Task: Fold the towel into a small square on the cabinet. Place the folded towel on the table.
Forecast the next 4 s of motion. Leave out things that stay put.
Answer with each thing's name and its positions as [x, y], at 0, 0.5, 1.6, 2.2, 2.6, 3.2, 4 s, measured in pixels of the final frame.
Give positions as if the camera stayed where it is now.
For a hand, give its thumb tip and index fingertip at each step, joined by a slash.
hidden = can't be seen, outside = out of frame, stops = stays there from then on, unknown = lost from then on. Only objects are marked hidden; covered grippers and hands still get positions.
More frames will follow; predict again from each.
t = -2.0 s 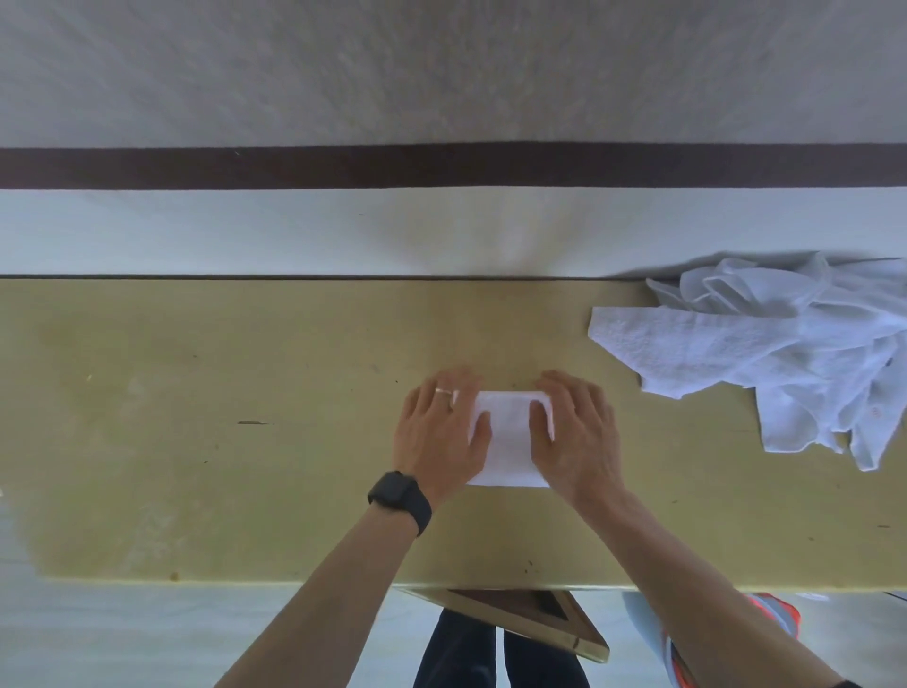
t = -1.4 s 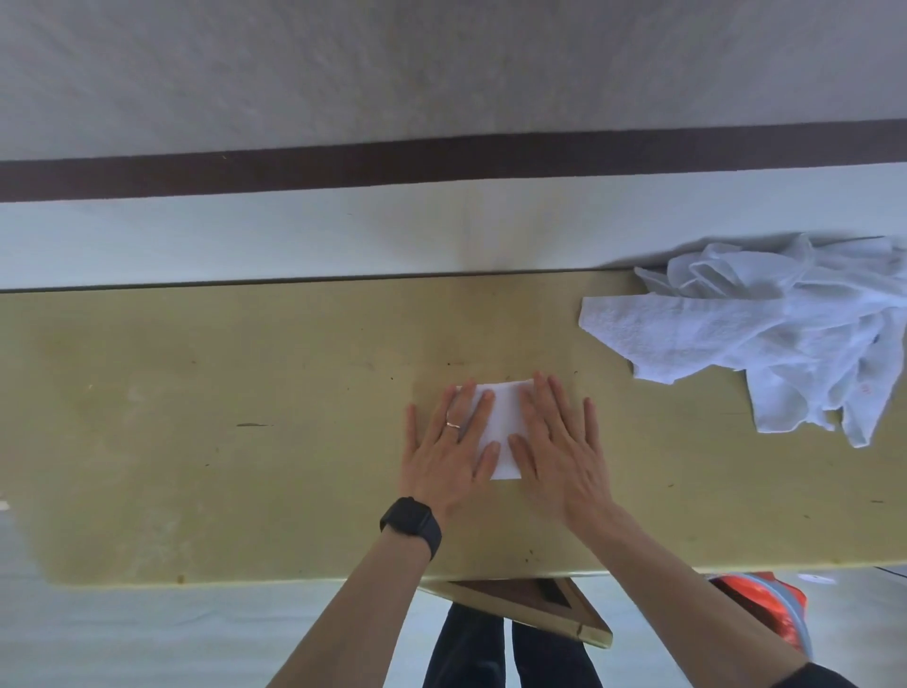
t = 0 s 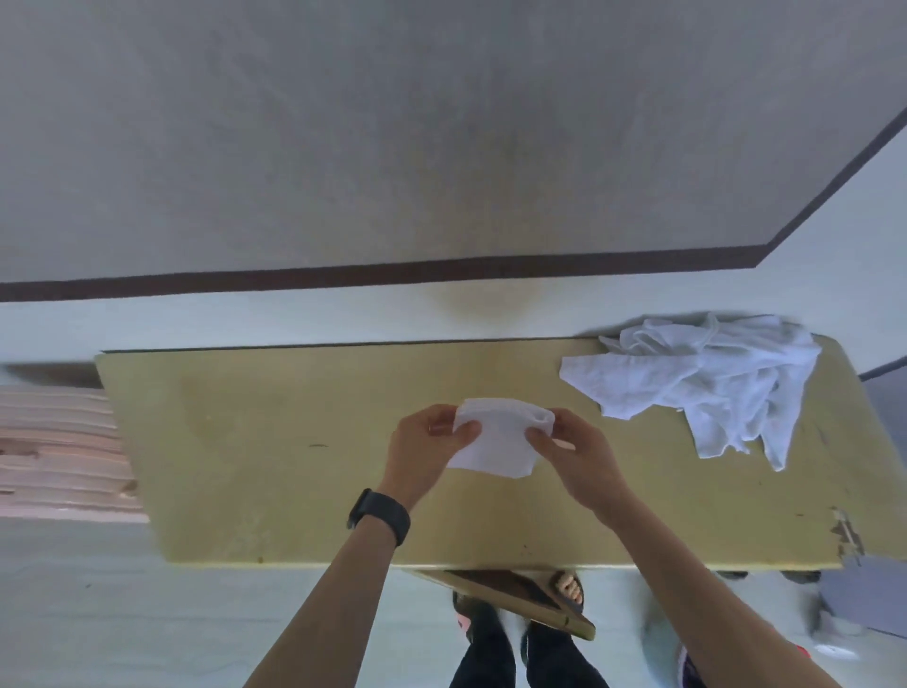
small white towel: [500, 436] [414, 388] hidden hidden hidden hidden hidden
left hand: [477, 426]/[472, 417] [339, 340]/[336, 380] unknown
right hand: [530, 432]/[528, 427] [465, 309]/[469, 337] unknown

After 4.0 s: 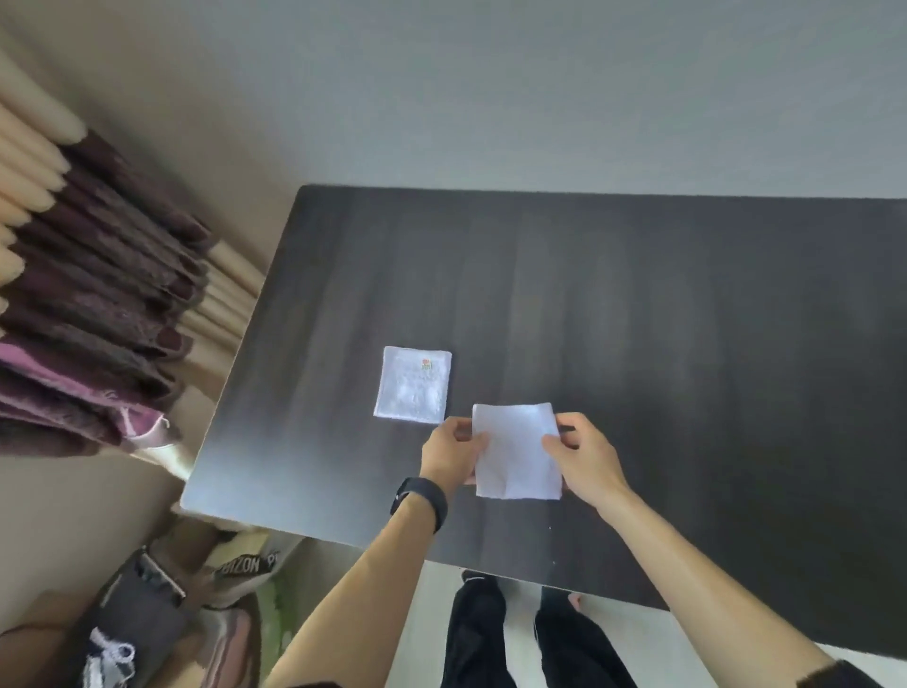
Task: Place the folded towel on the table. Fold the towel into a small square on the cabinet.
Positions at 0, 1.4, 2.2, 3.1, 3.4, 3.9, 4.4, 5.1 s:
small white towel: [516, 451] [496, 386] hidden hidden hidden hidden hidden hidden
left hand: [484, 437]/[480, 429] [475, 393]/[478, 351] unknown
right hand: [550, 437]/[548, 425] [532, 388]/[543, 368] unknown

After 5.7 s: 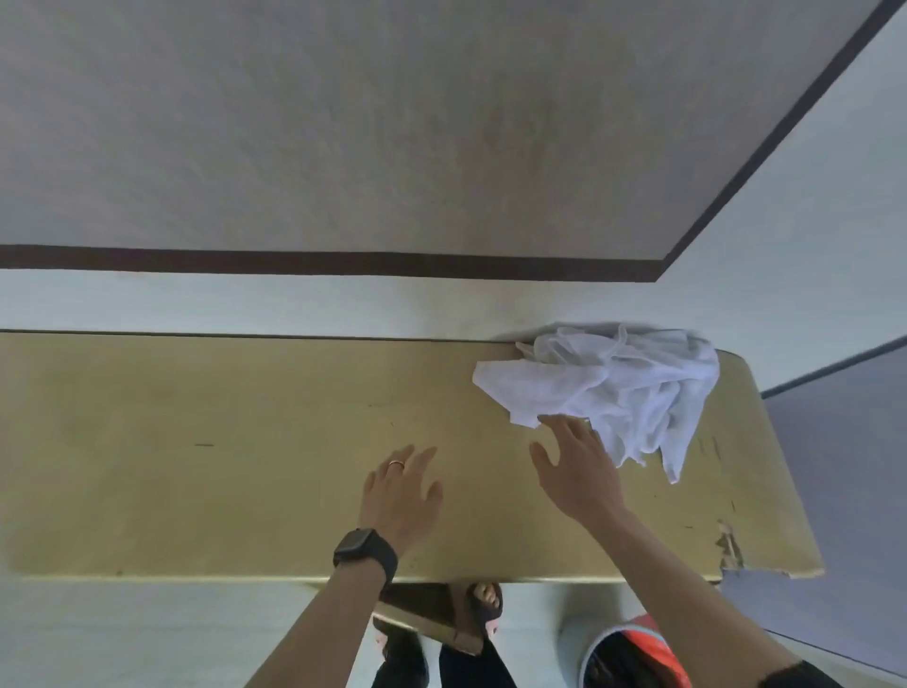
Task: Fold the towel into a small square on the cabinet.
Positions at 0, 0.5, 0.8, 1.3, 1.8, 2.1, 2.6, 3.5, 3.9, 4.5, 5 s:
small white towel: [533, 387] [527, 388] [520, 385] [452, 528] [407, 524] [402, 409] [400, 470] [408, 504] [407, 501] [407, 500] [417, 501]
left hand: [437, 478]/[432, 439] [437, 467]/[427, 425] [424, 461]/[419, 419] [447, 480]/[435, 474] [320, 464]/[333, 461] [294, 377]/[302, 373] [304, 568]/[307, 555] [333, 461]/[343, 458] [328, 460]/[338, 457] [330, 463]/[338, 458] [381, 465]/[388, 455]
right hand: [536, 445]/[541, 416] [563, 381]/[559, 373] [552, 389]/[548, 388] [493, 485]/[493, 481] [491, 490]/[485, 487] [497, 390]/[496, 387] [476, 533]/[476, 531] [478, 466]/[480, 461] [474, 463]/[470, 460] [477, 454]/[475, 458] [458, 465]/[455, 464]

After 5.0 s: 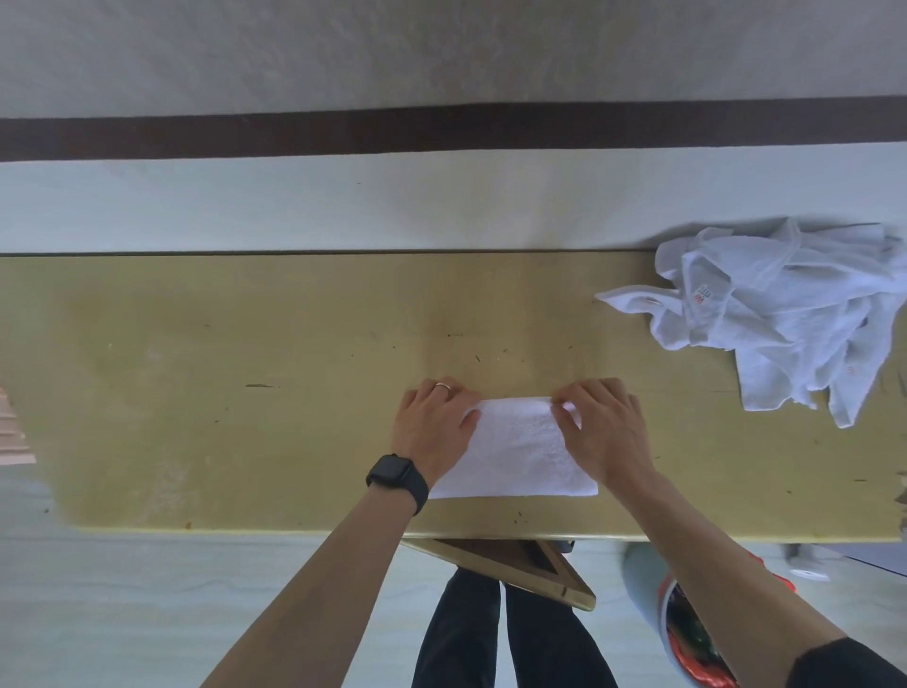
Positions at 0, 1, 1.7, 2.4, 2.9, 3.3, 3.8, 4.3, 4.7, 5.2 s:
small white towel: [510, 448] [504, 448] [508, 419] [503, 444] [511, 416] [513, 398] [510, 395] [510, 393] [505, 397] [526, 421]
left hand: [469, 409]/[475, 397] [476, 448]/[448, 405] [463, 497]/[462, 468] [430, 533]/[470, 523] [476, 439]/[473, 431] [477, 352]/[476, 350] [469, 340]/[469, 344] [486, 364]/[489, 333] [499, 399]/[489, 347] [485, 394]/[461, 397]
right hand: [563, 409]/[560, 407] [556, 446]/[567, 403] [523, 390]/[518, 354] [552, 538]/[536, 517] [557, 453]/[552, 445] [557, 365]/[556, 358] [553, 358]/[552, 359] [543, 371]/[557, 349] [523, 404]/[540, 363] [554, 417]/[589, 406]

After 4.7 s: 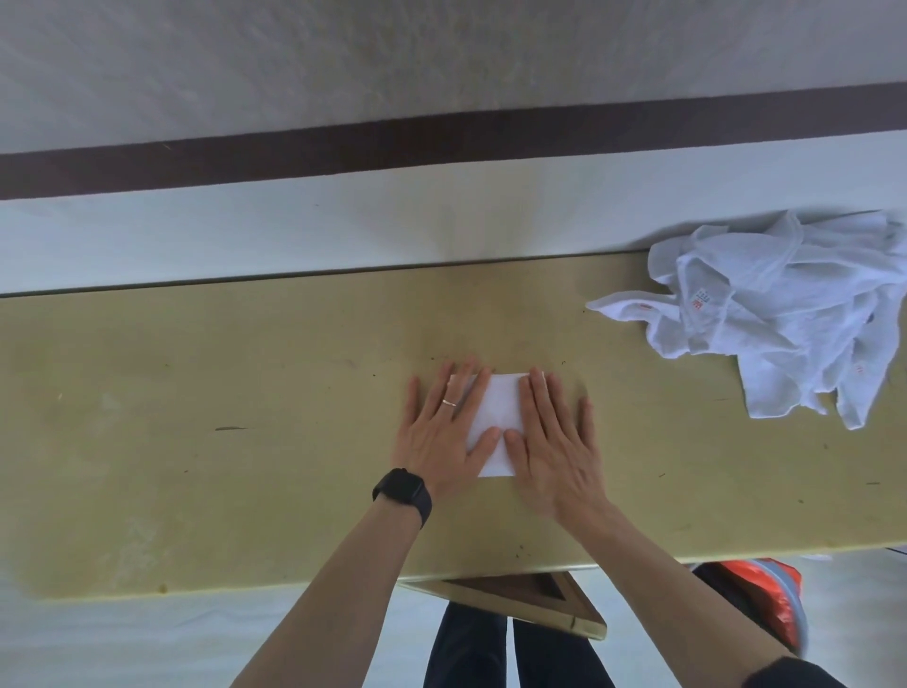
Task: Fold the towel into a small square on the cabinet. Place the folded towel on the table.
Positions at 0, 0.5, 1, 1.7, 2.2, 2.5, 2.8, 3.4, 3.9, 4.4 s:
small white towel: [497, 423] [521, 447] [526, 456] outside outside hidden hidden hidden hidden hidden
left hand: [491, 425]/[477, 369] [475, 423]/[451, 425] [489, 439]/[479, 448] outside/[348, 641] unknown
right hand: [517, 429]/[532, 382] [551, 442]/[587, 425] [558, 464]/[561, 449] outside/[440, 646] outside unknown

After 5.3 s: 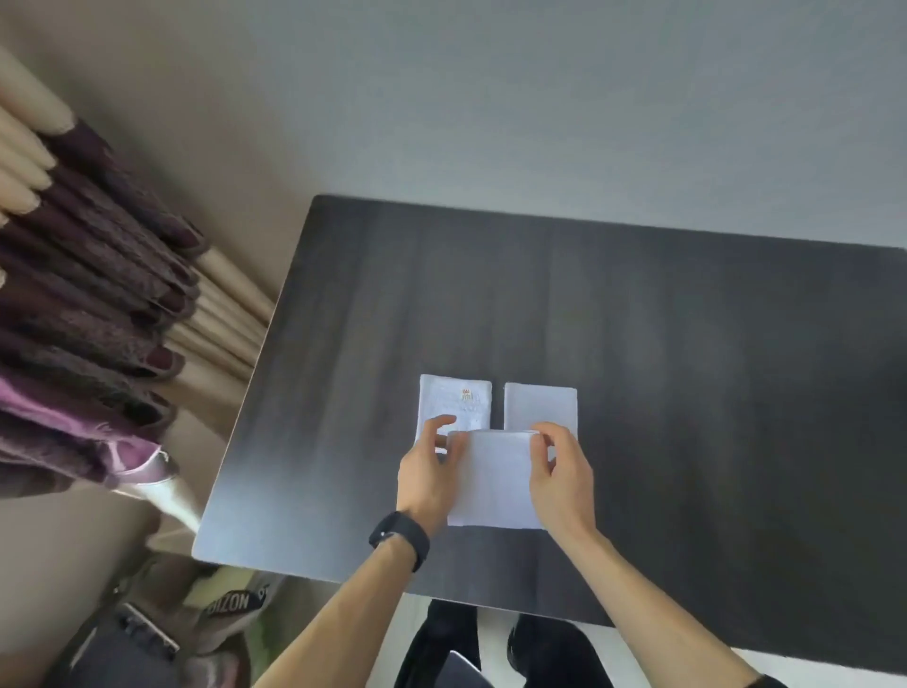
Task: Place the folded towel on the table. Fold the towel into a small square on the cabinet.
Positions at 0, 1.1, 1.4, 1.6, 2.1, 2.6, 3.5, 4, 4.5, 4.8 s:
small white towel: [496, 479] [444, 401] [446, 403] [448, 404] [451, 404] [452, 410] [450, 416] hidden hidden hidden
left hand: [456, 431]/[458, 419] [424, 378]/[425, 369] [424, 379]/[425, 371] [425, 375]/[428, 372] [445, 409]/[441, 373] [452, 412]/[441, 372] [490, 459]/[504, 411] outside unknown
right hand: [538, 436]/[532, 429] [485, 379]/[486, 377] [486, 382]/[487, 382] [488, 384]/[491, 382] [466, 412]/[477, 384] [467, 415]/[485, 384] [596, 518]/[603, 479] unknown

